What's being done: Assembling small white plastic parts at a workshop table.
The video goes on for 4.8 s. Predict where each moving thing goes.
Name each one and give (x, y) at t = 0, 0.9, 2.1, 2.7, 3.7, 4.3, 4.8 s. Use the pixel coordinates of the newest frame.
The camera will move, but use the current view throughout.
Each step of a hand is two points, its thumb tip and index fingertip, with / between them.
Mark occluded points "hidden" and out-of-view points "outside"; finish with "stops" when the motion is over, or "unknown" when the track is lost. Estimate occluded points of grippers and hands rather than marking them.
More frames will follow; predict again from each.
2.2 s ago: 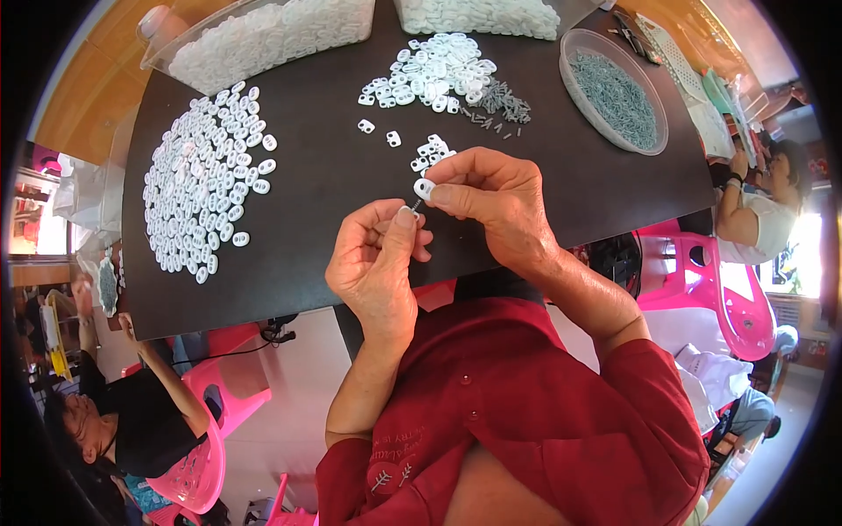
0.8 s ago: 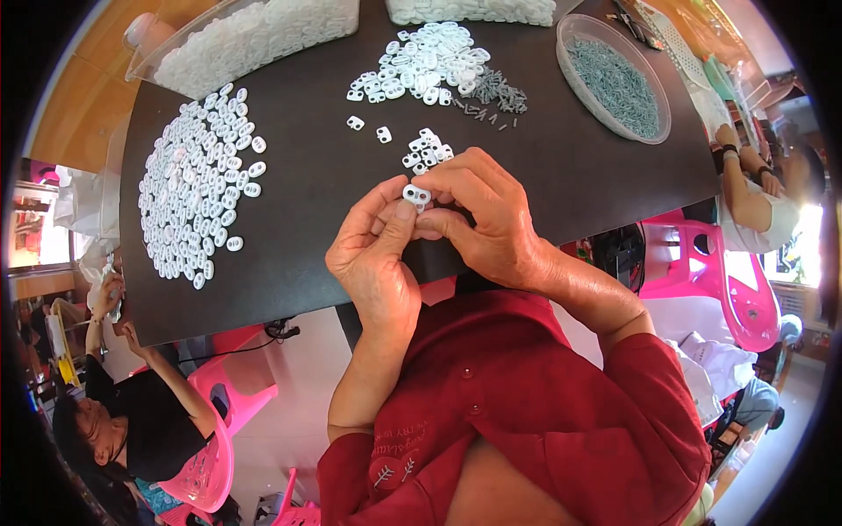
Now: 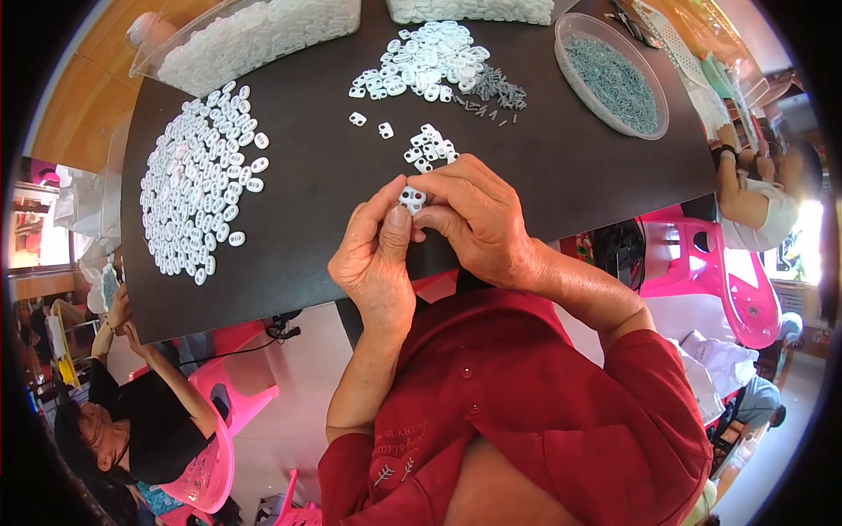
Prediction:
white two-hole plastic insert: (385, 130) (385, 130) (385, 130) (385, 130) (386, 130) (389, 141) (392, 154)
left hand: (402, 208)/(398, 181) (393, 221)/(392, 196) (396, 228)/(396, 204) (406, 215)/(405, 194) (376, 131)/(382, 115) (372, 145)/(367, 142) (386, 159)/(384, 144)
right hand: (426, 213)/(422, 187) (418, 215)/(412, 189) (418, 214)/(414, 191) (429, 208)/(425, 188) (493, 8)/outside (517, 123)/(516, 118) (508, 132)/(514, 132)

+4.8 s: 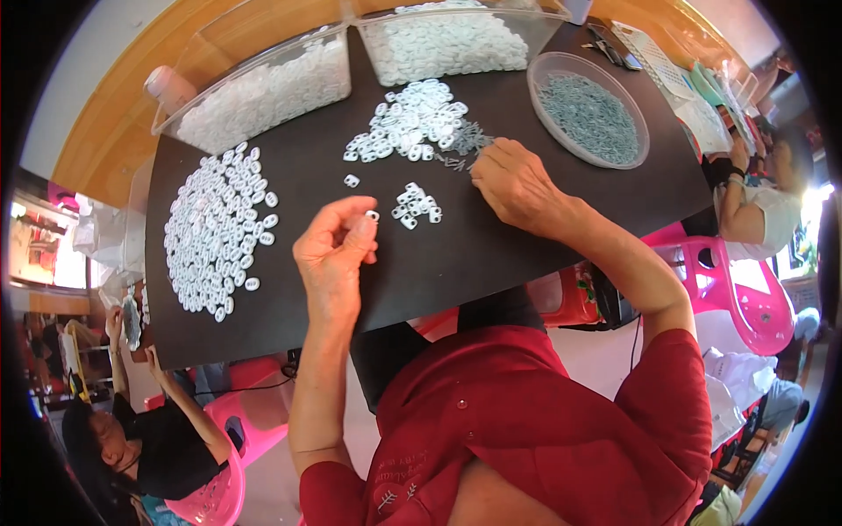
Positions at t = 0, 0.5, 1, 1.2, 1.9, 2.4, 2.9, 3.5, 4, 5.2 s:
white two-hole plastic insert: (371, 216) (402, 240) (401, 251) (400, 252) (399, 256) (389, 251) (388, 252) (392, 258) (381, 253) (372, 258)
small gray pin: hidden (416, 241) (414, 252) (413, 254) (409, 258) (399, 251) (398, 252) (394, 253) (391, 254) (384, 254)
left hand: (372, 217)/(370, 204) (403, 239)/(406, 237) (403, 248)/(407, 248) (401, 250)/(406, 251) (399, 252)/(405, 255) (389, 253)/(395, 250) (388, 255)/(391, 248) (393, 259)/(396, 253) (380, 255)/(385, 251) (371, 261)/(372, 250)
right hand: (485, 181)/(489, 181) (430, 244)/(422, 224) (422, 253)/(416, 233) (419, 255)/(414, 235) (413, 260)/(408, 241) (407, 253)/(402, 242) (405, 256)/(403, 244) (404, 257)/(400, 242) (402, 256)/(395, 241) (444, 159)/(442, 151)

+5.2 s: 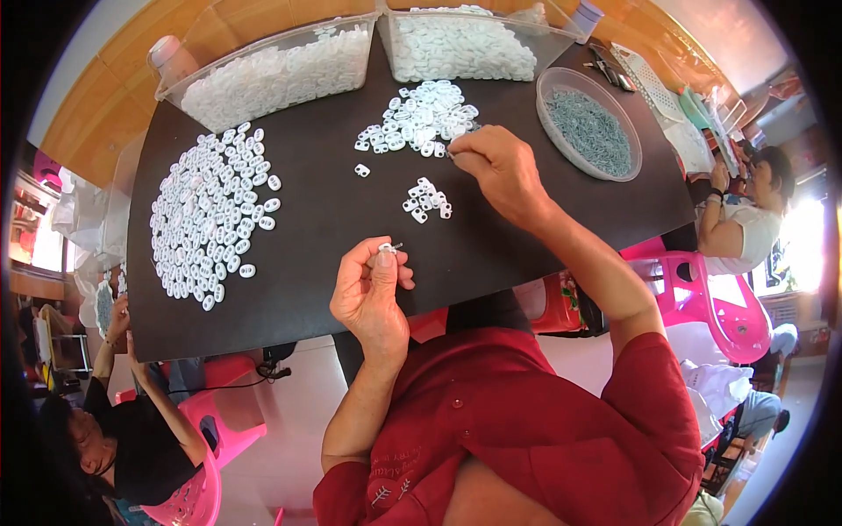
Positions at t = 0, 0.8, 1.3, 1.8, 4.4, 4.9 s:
white two-hole plastic insert: (385, 249) hidden hidden (395, 243) (415, 244) (412, 247)
white oval plastic shell: hidden (424, 162) (420, 168) (416, 224) (412, 233) (408, 237)
right hand: (459, 158)/(457, 150) (441, 148)/(441, 145) (425, 167)/(421, 161) (422, 219)/(411, 218) (428, 247)/(418, 225) (426, 252)/(418, 230)

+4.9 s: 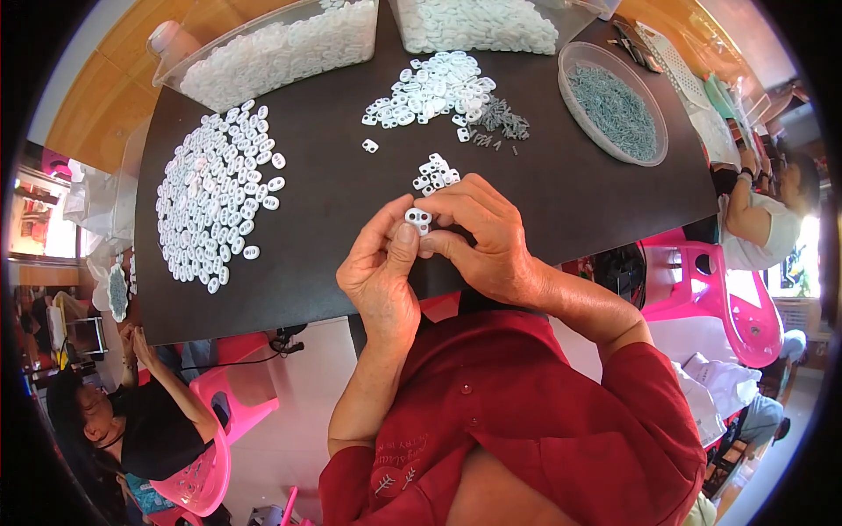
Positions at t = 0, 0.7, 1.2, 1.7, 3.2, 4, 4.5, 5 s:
white two-hole plastic insert: (421, 229) (420, 240) (421, 248) (423, 249) hidden hidden hidden hidden
white two-hole plastic insert: (370, 146) (370, 146) (370, 146) (370, 146) (374, 147) (408, 182) (435, 212) (431, 230)
white oval plastic shell: (417, 217) (419, 231) (419, 236) (422, 241) hidden hidden hidden hidden
small gray pin: hidden hidden hidden hidden hidden hidden (471, 193) (443, 234)
left hand: (411, 223)/(408, 202) (395, 244)/(404, 219) (397, 250)/(406, 227) (401, 253)/(408, 231) (362, 160)/(369, 144) (382, 181)/(378, 176) (432, 213)/(433, 205) (431, 225)/(433, 225)
right hand: (436, 234)/(428, 210) (420, 248)/(427, 215) (420, 252)/(427, 219) (418, 248)/(427, 225) (486, 29)/(483, 19) (515, 154)/(524, 155) (487, 192)/(490, 183) (457, 230)/(457, 218)

